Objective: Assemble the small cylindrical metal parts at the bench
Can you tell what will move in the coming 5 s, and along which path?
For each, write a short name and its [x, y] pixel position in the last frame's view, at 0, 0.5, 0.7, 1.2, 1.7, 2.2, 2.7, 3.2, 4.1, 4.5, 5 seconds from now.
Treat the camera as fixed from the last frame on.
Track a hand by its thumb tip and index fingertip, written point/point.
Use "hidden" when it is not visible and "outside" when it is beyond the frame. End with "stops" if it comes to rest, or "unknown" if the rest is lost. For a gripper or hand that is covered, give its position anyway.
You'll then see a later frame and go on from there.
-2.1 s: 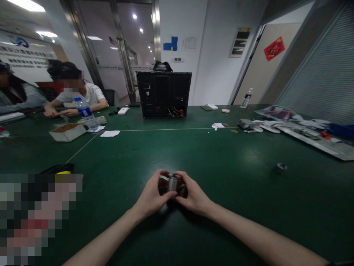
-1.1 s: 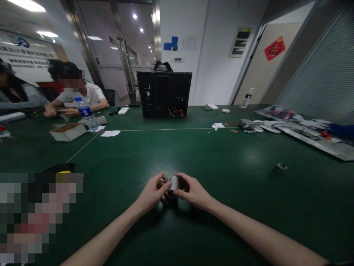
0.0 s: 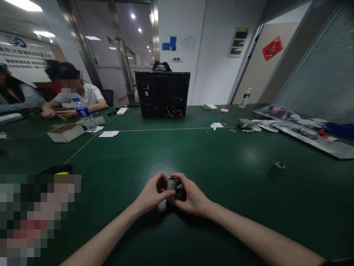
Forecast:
left hand: [175, 192]/[168, 184] [174, 191]/[173, 184] [173, 192]/[174, 185] [173, 192]/[173, 183] [173, 188]/[175, 187] [172, 185]/[175, 192] [175, 190]/[175, 190] [172, 185]/[174, 194] [176, 194]/[176, 186] [173, 196]/[176, 187] [175, 199]/[176, 191]
right hand: [173, 202]/[171, 179] [175, 203]/[170, 179] [175, 204]/[169, 180] [175, 204]/[167, 179] [172, 208]/[170, 179] [171, 207]/[171, 182] [171, 209]/[173, 180] [172, 207]/[171, 179] [176, 199]/[171, 180] [176, 199]/[170, 186] [174, 191]/[172, 189]

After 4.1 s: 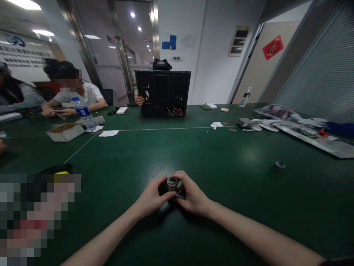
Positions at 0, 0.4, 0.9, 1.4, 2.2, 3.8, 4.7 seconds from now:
larger metal cylinder: [172, 186] [171, 188] [171, 190] [171, 190] [169, 186] [314, 188] [314, 188]
left hand: [175, 194]/[176, 186] [173, 196]/[176, 186] [175, 198]/[176, 191] [175, 199]/[176, 191] [172, 194]/[172, 184] [175, 206]/[171, 181] [174, 204]/[172, 185]
right hand: [176, 198]/[171, 179] [176, 198]/[169, 185] [174, 190]/[172, 188] [174, 187]/[172, 187] [179, 191]/[175, 188] unknown

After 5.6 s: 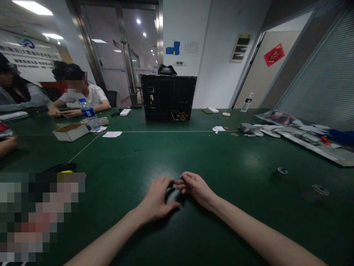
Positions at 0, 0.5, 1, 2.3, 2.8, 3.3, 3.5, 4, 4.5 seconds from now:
smaller metal cylinder: [281, 173] [281, 173] [281, 173] [281, 173] [281, 173] [281, 173] [279, 172] [219, 171] [181, 192]
right hand: [183, 175]/[182, 178] [181, 182]/[181, 180] [181, 185]/[182, 180] unknown

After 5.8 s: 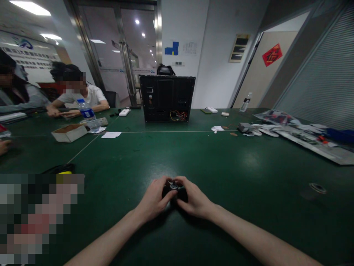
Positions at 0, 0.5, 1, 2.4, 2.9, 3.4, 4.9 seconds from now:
smaller metal cylinder: [174, 188] [176, 184] [176, 185] [177, 184] [177, 184] [175, 191] [174, 195]
left hand: [175, 191]/[176, 185] [176, 195]/[175, 185] [175, 194]/[174, 187] [174, 194]/[175, 184] [174, 190]/[174, 187] [174, 189]/[173, 192] [173, 188]/[175, 192]
right hand: [178, 201]/[173, 182] [177, 190]/[176, 183] [177, 189]/[174, 185] [177, 196]/[176, 180] [178, 196]/[175, 179] [178, 203]/[172, 180] [176, 206]/[169, 186]

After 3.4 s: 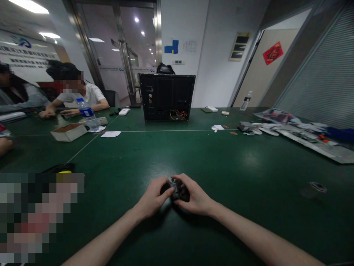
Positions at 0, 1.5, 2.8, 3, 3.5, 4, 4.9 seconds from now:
smaller metal cylinder: [175, 190] [174, 194] [174, 186] [175, 187] [174, 187] [174, 187] [270, 163]
tiny metal insert: hidden hidden [174, 184] [174, 185] [180, 183] [181, 188] [181, 189]
left hand: [174, 188]/[173, 191] [173, 187]/[175, 191] [175, 191]/[175, 187] [174, 192]/[176, 186] [173, 192]/[175, 185] [174, 196]/[172, 182] [177, 199]/[174, 182]
right hand: [178, 202]/[172, 179] [176, 205]/[169, 185] [181, 199]/[173, 185] [179, 194]/[174, 186] [182, 185]/[179, 183] [183, 192]/[180, 185] [264, 162]/[269, 162]

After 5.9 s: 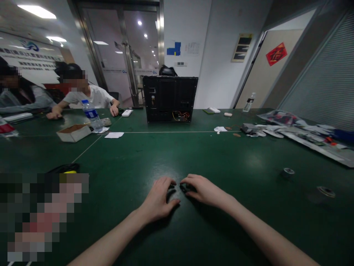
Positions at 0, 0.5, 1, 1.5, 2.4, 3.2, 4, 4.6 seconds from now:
larger metal cylinder: [322, 196] [322, 196] [322, 196] [322, 196] [322, 196] hidden hidden [179, 194]
left hand: [178, 201]/[178, 188] [178, 200]/[178, 190] [179, 199]/[178, 188] [179, 199]/[179, 190] [181, 201]/[179, 189] [181, 202]/[179, 190] [181, 202]/[179, 191] [182, 213]/[182, 187]
right hand: [188, 194]/[181, 186] [184, 186]/[181, 185] [185, 186]/[180, 183] [185, 182]/[182, 182] [285, 160]/[287, 160] [290, 170]/[290, 169] [276, 174]/[278, 166] [182, 201]/[171, 182]

